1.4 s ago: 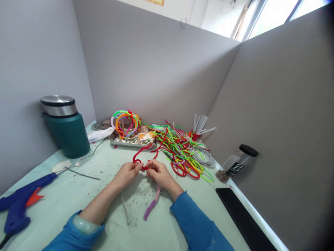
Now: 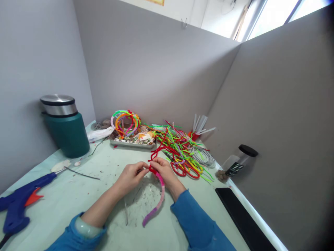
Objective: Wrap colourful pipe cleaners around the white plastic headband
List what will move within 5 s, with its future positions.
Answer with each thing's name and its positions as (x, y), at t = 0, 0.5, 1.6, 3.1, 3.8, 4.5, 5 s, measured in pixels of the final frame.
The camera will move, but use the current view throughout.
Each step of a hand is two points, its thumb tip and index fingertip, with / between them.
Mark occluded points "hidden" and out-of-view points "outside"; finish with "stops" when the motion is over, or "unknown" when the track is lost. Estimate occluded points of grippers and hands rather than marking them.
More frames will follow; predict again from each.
white headband partly wrapped in pink and purple: (152, 169) (152, 171) (150, 161) (148, 161) (148, 168) (147, 172) (151, 172)
red pipe cleaner: (153, 157) (150, 159) (144, 154) (139, 166) (141, 173) (148, 177) (153, 162)
left hand: (149, 170)/(150, 170) (149, 170)/(152, 170) (144, 161)/(144, 162) (142, 162)/(145, 161) (145, 165)/(144, 171) (145, 173)/(144, 180) (147, 171)/(148, 175)
right hand: (151, 162)/(153, 164) (150, 166)/(149, 161) (143, 171)/(142, 166) (141, 173)/(143, 178) (151, 162)/(149, 163) (148, 169)/(144, 169) (152, 160)/(151, 166)

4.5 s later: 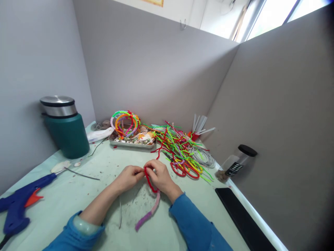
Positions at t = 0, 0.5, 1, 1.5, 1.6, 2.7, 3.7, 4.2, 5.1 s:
white headband partly wrapped in pink and purple: (147, 172) (151, 172) (151, 171) (151, 167) (151, 166) (143, 163) (144, 164) (150, 168) (152, 171)
red pipe cleaner: (148, 177) (153, 162) (155, 160) (150, 160) (148, 158) (139, 170) (146, 183) (153, 162) (150, 157)
left hand: (145, 173)/(144, 180) (147, 172)/(147, 176) (148, 171)/(149, 175) (146, 166)/(147, 167) (144, 164)/(145, 165) (142, 161)/(145, 162) (145, 165)/(146, 164) (148, 168)/(149, 170) (149, 172)/(152, 169)
right hand: (148, 169)/(144, 169) (152, 160)/(151, 166) (149, 164)/(151, 167) (150, 161)/(148, 168) (153, 158)/(150, 164) (145, 171)/(140, 168) (146, 171)/(145, 170) (151, 162)/(150, 167) (148, 165)/(151, 171)

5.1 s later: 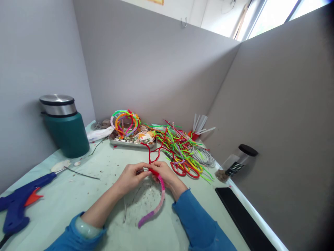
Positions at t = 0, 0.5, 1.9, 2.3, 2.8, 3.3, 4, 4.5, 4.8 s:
white headband partly wrapped in pink and purple: (152, 171) (150, 164) (143, 164) (143, 164) (144, 164) (147, 166) (152, 169) (152, 167) (150, 165)
red pipe cleaner: (150, 157) (139, 161) (139, 176) (141, 174) (154, 168) (141, 164) (155, 159) (151, 164) (147, 164)
left hand: (150, 172)/(152, 169) (143, 163)/(144, 164) (143, 164)/(143, 166) (143, 163)/(142, 167) (144, 164)/(144, 167) (146, 167)/(144, 175) (150, 170)/(150, 166) (147, 166)/(148, 168) (144, 164)/(144, 164)
right hand: (148, 164)/(151, 170) (155, 158)/(152, 160) (145, 173)/(140, 172) (145, 173)/(143, 173) (150, 164)/(148, 163) (145, 168)/(146, 173) (149, 164)/(154, 169) (153, 157)/(149, 167) (153, 158)/(149, 166)

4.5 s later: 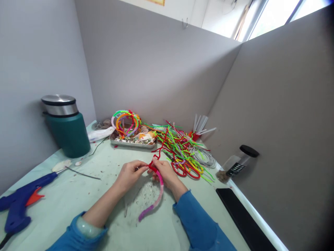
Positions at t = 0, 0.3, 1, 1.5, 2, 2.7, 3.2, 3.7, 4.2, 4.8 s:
white headband partly wrapped in pink and purple: (152, 167) (151, 165) (146, 162) (145, 163) (145, 164) (150, 170) (153, 170) (152, 168) (147, 166) (146, 167)
red pipe cleaner: (152, 164) (148, 164) (144, 174) (143, 174) (144, 178) (153, 154) (155, 163) (149, 163) (141, 179) (142, 179)
left hand: (148, 166)/(149, 168) (144, 164)/(145, 164) (143, 162)/(143, 162) (143, 163)/(142, 167) (144, 163)/(142, 168) (150, 169)/(150, 172) (150, 171)/(152, 167) (146, 165)/(147, 166) (147, 165)/(146, 169) (146, 168)/(145, 170)
right hand: (154, 157)/(150, 168) (154, 158)/(149, 166) (152, 165)/(148, 164) (151, 166)/(148, 162) (146, 171)/(142, 172) (152, 163)/(151, 166) (150, 165)/(154, 168) (151, 162)/(150, 169) (149, 164)/(152, 168) (149, 166)/(150, 169)

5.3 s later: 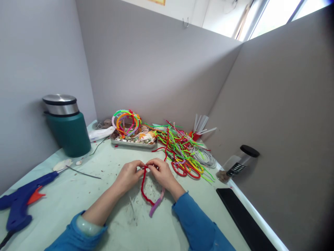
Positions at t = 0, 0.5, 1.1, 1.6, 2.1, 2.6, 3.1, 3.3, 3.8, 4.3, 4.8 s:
red pipe cleaner: (144, 179) (135, 159) (137, 158) (141, 155) (143, 162) (143, 171) (141, 177) (141, 177) (143, 178) (148, 177) (145, 170)
left hand: (144, 169)/(146, 169) (147, 165)/(143, 173) (145, 164)/(140, 174) (144, 167)/(149, 164) (144, 167)/(148, 167) (146, 167)/(147, 172) (147, 166)/(147, 165) (146, 167)/(148, 164) (147, 166)/(147, 176) stops
right hand: (151, 166)/(146, 166) (149, 167)/(146, 168) (147, 169)/(146, 170) (151, 165)/(150, 167) (149, 166)/(148, 168) (149, 166)/(149, 168) (150, 169)/(144, 168) (147, 171)/(143, 170) (147, 172)/(146, 171) (151, 170)/(149, 169) (150, 168)/(148, 169)

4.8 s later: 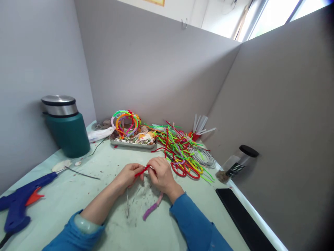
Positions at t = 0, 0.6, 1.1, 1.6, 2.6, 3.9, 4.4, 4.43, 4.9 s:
white headband partly wrapped in pink and purple: (147, 167) (146, 170) (152, 172) (152, 168) (146, 164) (146, 166) (152, 170) stops
red pipe cleaner: (144, 170) (148, 174) (151, 165) (154, 164) (144, 166) (145, 166) (151, 169) stops
left hand: (147, 167)/(145, 175) (148, 166)/(145, 173) (150, 169)/(148, 175) (150, 169)/(149, 166) (144, 162)/(143, 166) (147, 166)/(147, 171) (149, 171)/(149, 168) (149, 171)/(150, 168) (147, 166)/(147, 168)
right hand: (149, 169)/(148, 169) (148, 173)/(143, 173) (155, 159)/(153, 161) (151, 165)/(156, 169) (143, 174)/(146, 171) (149, 165)/(147, 167) (151, 167)/(151, 170) (150, 167)/(151, 171) (153, 161)/(152, 166)

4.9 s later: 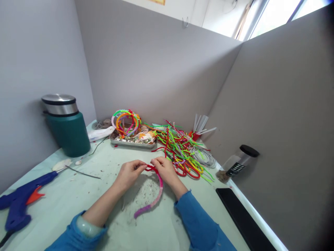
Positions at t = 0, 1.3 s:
right hand: (153, 161)/(152, 166) (148, 168)/(146, 170)

